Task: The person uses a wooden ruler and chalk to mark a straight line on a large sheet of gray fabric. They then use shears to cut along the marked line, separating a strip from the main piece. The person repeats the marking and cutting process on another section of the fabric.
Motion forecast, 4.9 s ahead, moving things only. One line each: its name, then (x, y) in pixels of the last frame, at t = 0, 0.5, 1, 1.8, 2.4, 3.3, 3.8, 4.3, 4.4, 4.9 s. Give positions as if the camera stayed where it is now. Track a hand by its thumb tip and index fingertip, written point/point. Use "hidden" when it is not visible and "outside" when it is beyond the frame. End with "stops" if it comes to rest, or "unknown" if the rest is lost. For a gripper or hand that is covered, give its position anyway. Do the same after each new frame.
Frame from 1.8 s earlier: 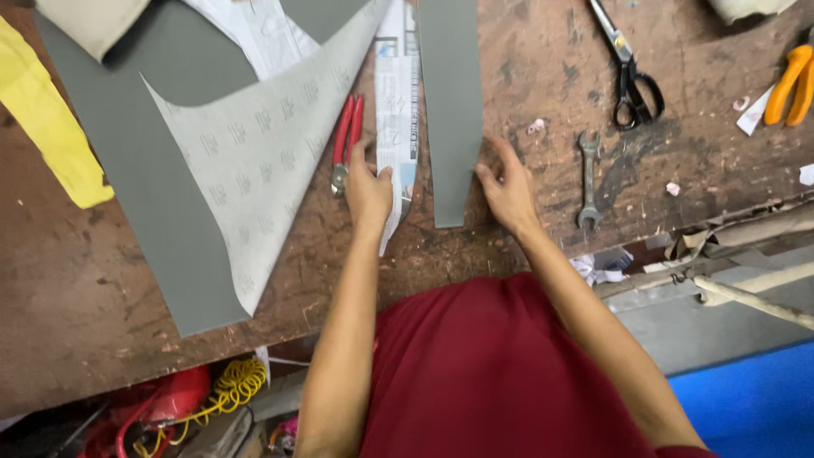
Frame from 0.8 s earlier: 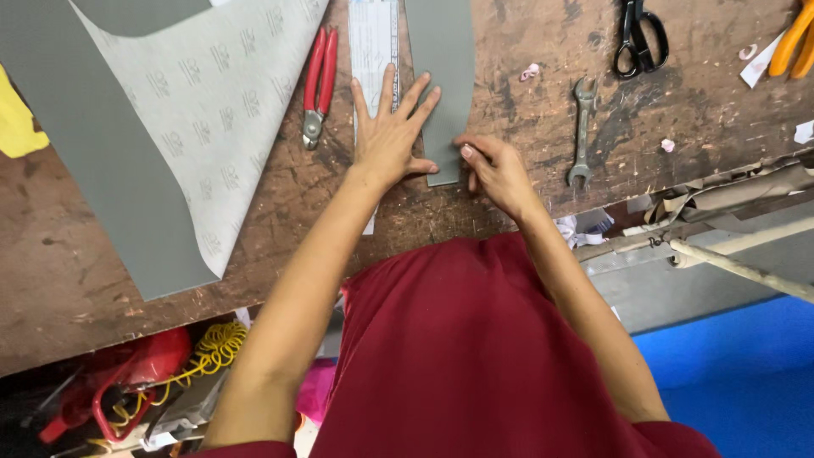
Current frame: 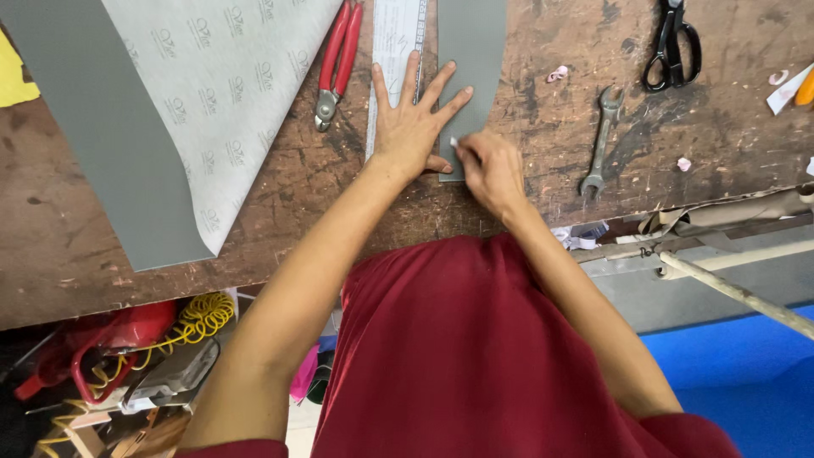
gray fabric strip: (471, 57) (471, 57) (471, 57) (471, 57) (471, 57) outside hidden hidden hidden hidden
narrow newspaper pattern with blue print: (398, 45) (398, 45) (398, 45) (398, 45) (398, 45) (398, 45) (398, 45) (395, 81) (394, 97) (367, 154)
small white chalk: (454, 142) (452, 142) (464, 134) (462, 157) (505, 158) hidden hidden hidden hidden hidden
left hand: (441, 179)/(469, 90) (442, 175)/(471, 89) (442, 178)/(471, 90) (437, 183)/(468, 87) (436, 182)/(468, 82) (463, 69)/(481, 42) outside (396, 108)/(397, 86) (404, 112)/(410, 100) (365, 140)/(340, 88)
right hand: (462, 149)/(462, 144) (465, 142)/(465, 136) (472, 139)/(473, 135) (468, 166)/(469, 157) (516, 164)/(516, 159) (528, 153)/(532, 150) (526, 146)/(531, 154) (531, 145)/(535, 151) (534, 140)/(533, 137) (413, 120)/(410, 115)

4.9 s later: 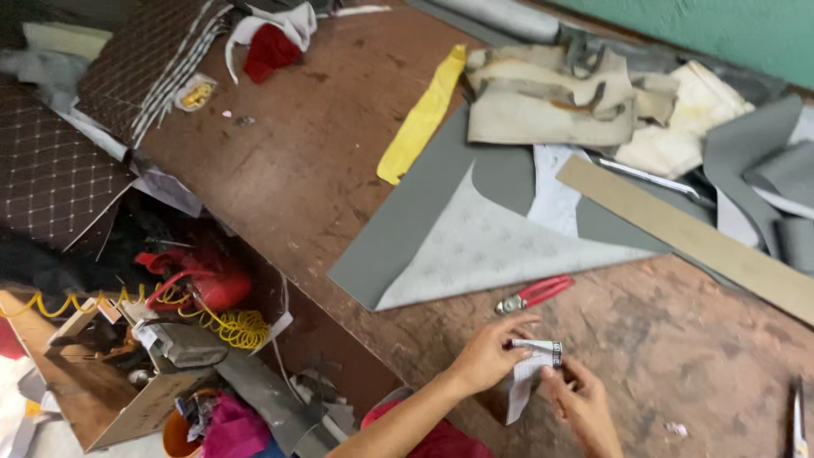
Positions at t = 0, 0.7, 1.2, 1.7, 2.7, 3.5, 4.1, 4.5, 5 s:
narrow newspaper pattern with blue print: (532, 365) (360, 143) outside hidden hidden hidden hidden hidden hidden
large gray fabric sheet: (477, 216) (477, 216) (477, 216) (477, 216) (488, 224) (501, 267) (499, 251) stops
red-handled pliers: (534, 295) (534, 295) (534, 295) (534, 295) hidden (677, 386) stops
long wooden ruler: (706, 246) (706, 246) (706, 246) (706, 246) (706, 246) (769, 276) outside (761, 296) (770, 265)
left hand: (528, 355)/(540, 319) (379, 183)/(380, 155) outside (368, 60)/(365, 52) (476, 284)/(475, 261) (470, 393)/(494, 385) (513, 236)/(518, 218) (508, 239)/(510, 218) (509, 244)/(509, 222)
right hand: (550, 371)/(548, 366) (423, 233)/(425, 236) (410, 251)/(417, 245) (382, 262)/(387, 256) (556, 313)/(576, 320) (661, 390)/(680, 408) (658, 263)/(707, 237) (654, 269)/(701, 242) (772, 238)/(779, 236)

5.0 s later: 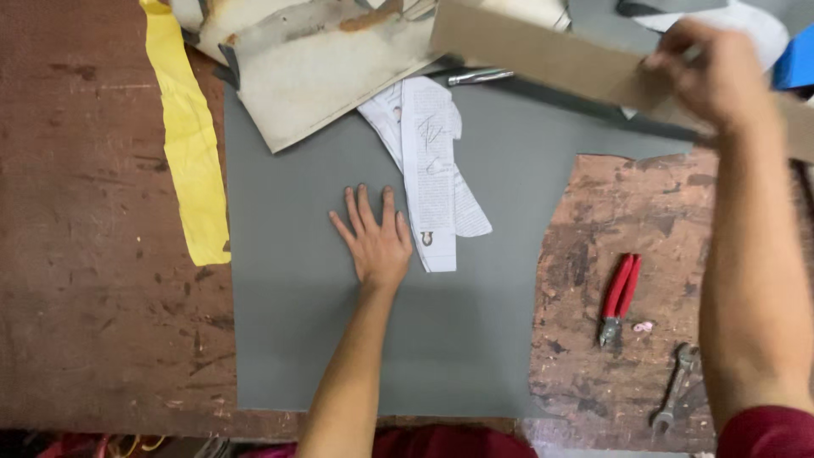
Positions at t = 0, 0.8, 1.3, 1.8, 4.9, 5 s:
long newspaper pattern with horseshoe symbol: (430, 172) (430, 172) (449, 165) (493, 303) (489, 255) (488, 254)
left hand: (399, 218)/(384, 190) (379, 218)/(380, 194) (440, 180)/(408, 156) (476, 329)/(479, 310) unknown
right hand: (657, 60)/(662, 52) (433, 250)/(465, 220) (451, 286)/(463, 265) (511, 329)/(500, 309) (495, 395)/(503, 378) (494, 395)/(503, 377)

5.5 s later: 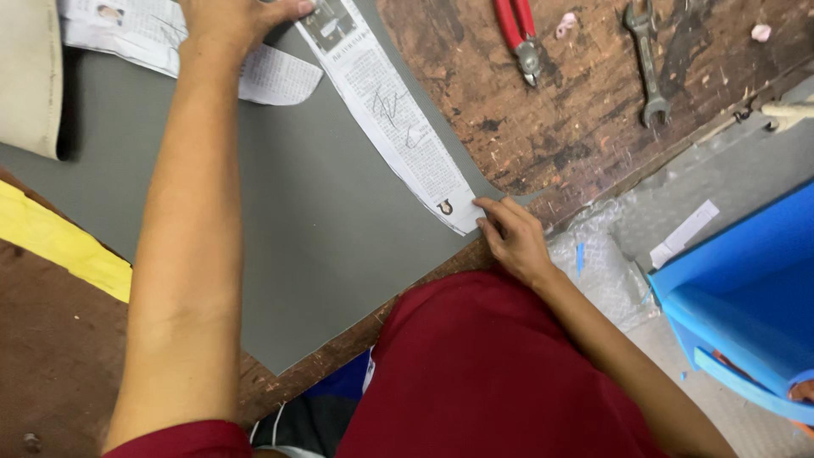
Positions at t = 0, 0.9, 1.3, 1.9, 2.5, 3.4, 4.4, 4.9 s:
red-handled pliers: (520, 34) outside outside outside stops
metal open-ended wrench: (647, 64) (647, 64) (647, 64) (647, 64) (647, 64) (427, 180) stops
right hand: (480, 221)/(477, 201) (453, 47)/(475, 26) (321, 10)/outside (435, 199)/(424, 167) (633, 98)/(672, 67) (444, 184)/(443, 171) (441, 145)/(447, 134) (440, 145)/(447, 138)

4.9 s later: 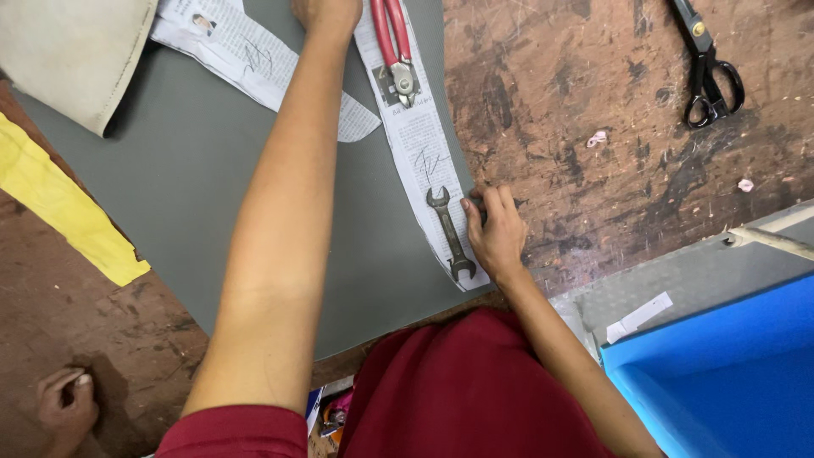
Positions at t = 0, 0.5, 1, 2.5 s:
right hand: (466, 202)/(474, 197) (493, 197)/(497, 189) (573, 195)/(569, 183) outside

